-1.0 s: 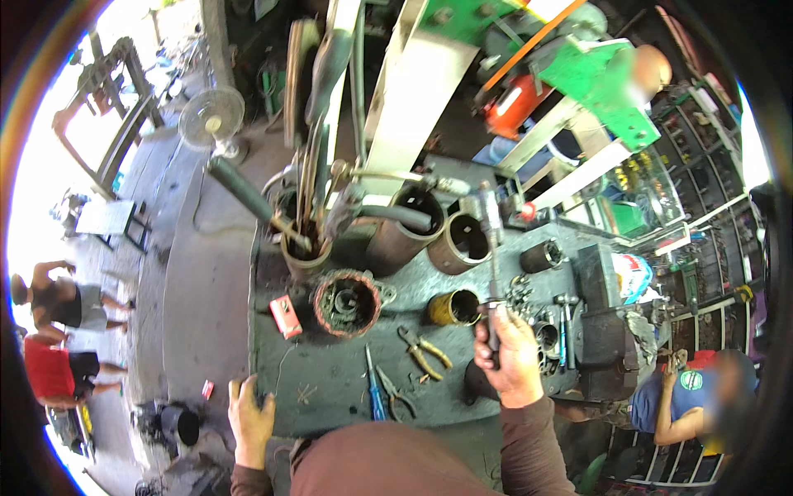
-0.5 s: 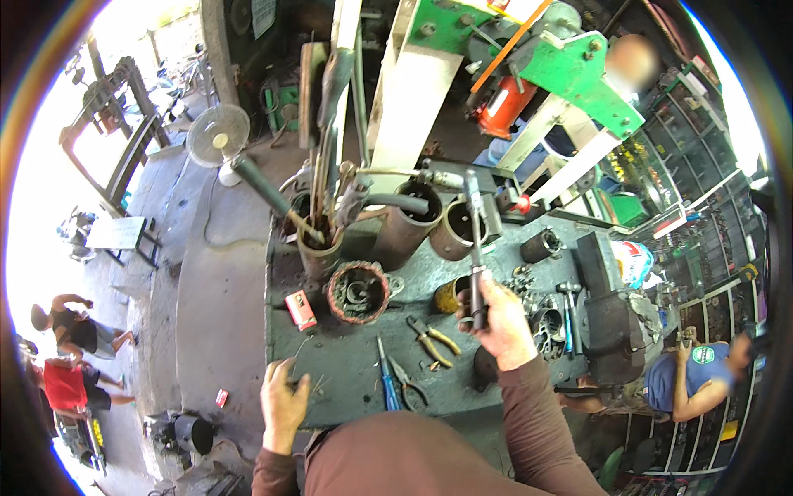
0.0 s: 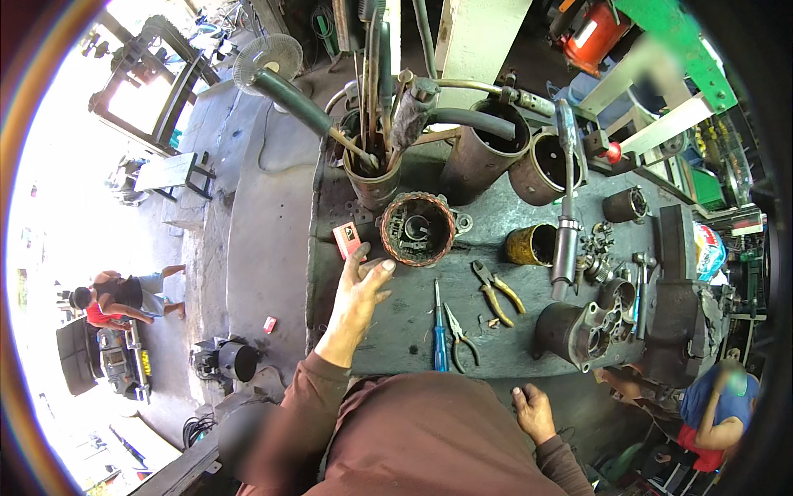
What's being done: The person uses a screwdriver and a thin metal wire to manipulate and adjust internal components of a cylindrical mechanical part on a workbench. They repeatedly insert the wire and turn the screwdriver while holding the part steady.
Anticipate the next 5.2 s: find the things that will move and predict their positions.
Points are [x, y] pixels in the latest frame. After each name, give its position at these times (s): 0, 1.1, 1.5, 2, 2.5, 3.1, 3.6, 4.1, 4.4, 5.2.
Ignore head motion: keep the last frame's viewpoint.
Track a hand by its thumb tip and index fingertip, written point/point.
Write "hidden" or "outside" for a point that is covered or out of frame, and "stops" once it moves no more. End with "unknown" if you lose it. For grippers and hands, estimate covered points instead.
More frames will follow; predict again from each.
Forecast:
cylindrical alternator housing with copper windings: [418, 229] [416, 235] [416, 231] [407, 284] [391, 347] [386, 340] [385, 338] [387, 355] stops
left hand: [387, 262]/[364, 247] [399, 253]/[387, 235] [400, 248]/[395, 229] [379, 293]/[379, 269] [365, 352]/[365, 339] [362, 344]/[362, 341] [369, 351]/[363, 340] [381, 378]/[362, 342] [381, 378]/[362, 342] [355, 334]/[346, 308]
right hand: [516, 389]/[515, 393] [516, 396]/[514, 401] [511, 390]/[508, 393] [507, 394]/[504, 396] [494, 407]/[492, 409] [485, 418]/[486, 419] [483, 420]/[482, 423] [485, 416]/[485, 421] stops

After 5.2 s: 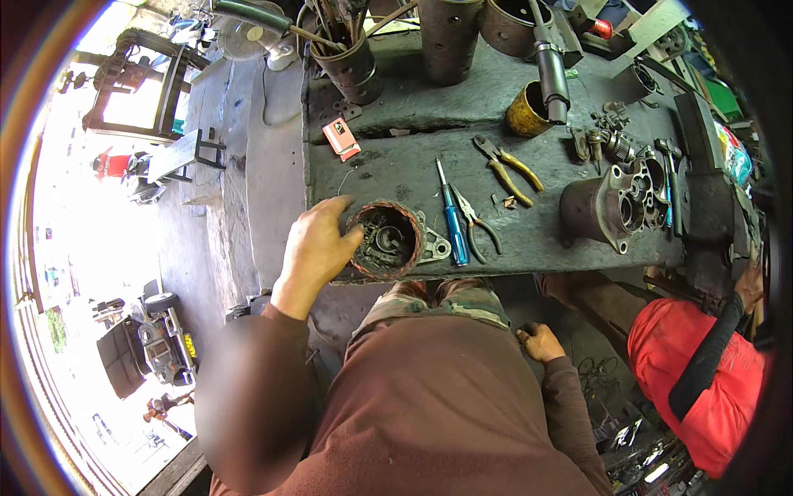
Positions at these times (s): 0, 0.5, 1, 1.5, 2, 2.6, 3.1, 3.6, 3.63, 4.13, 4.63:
left hand: [355, 227]/[345, 203] [364, 215]/[361, 205] [360, 224]/[352, 208] [363, 220]/[358, 202] [364, 217]/[360, 204] [358, 268]/[347, 224] [408, 284]/[355, 225] [369, 291]/[340, 249] [371, 292]/[347, 251] [407, 277]/[396, 263] [383, 273]/[380, 195]
right hand: [518, 331]/[523, 332] [495, 299]/[496, 288] [476, 283]/[480, 271] [401, 260]/[414, 210] [400, 265]/[412, 211] [407, 264]/[417, 211] [413, 267]/[426, 213] [524, 298]/[533, 277] [530, 305]/[540, 285] [526, 324]/[536, 314] [460, 295]/[468, 278]

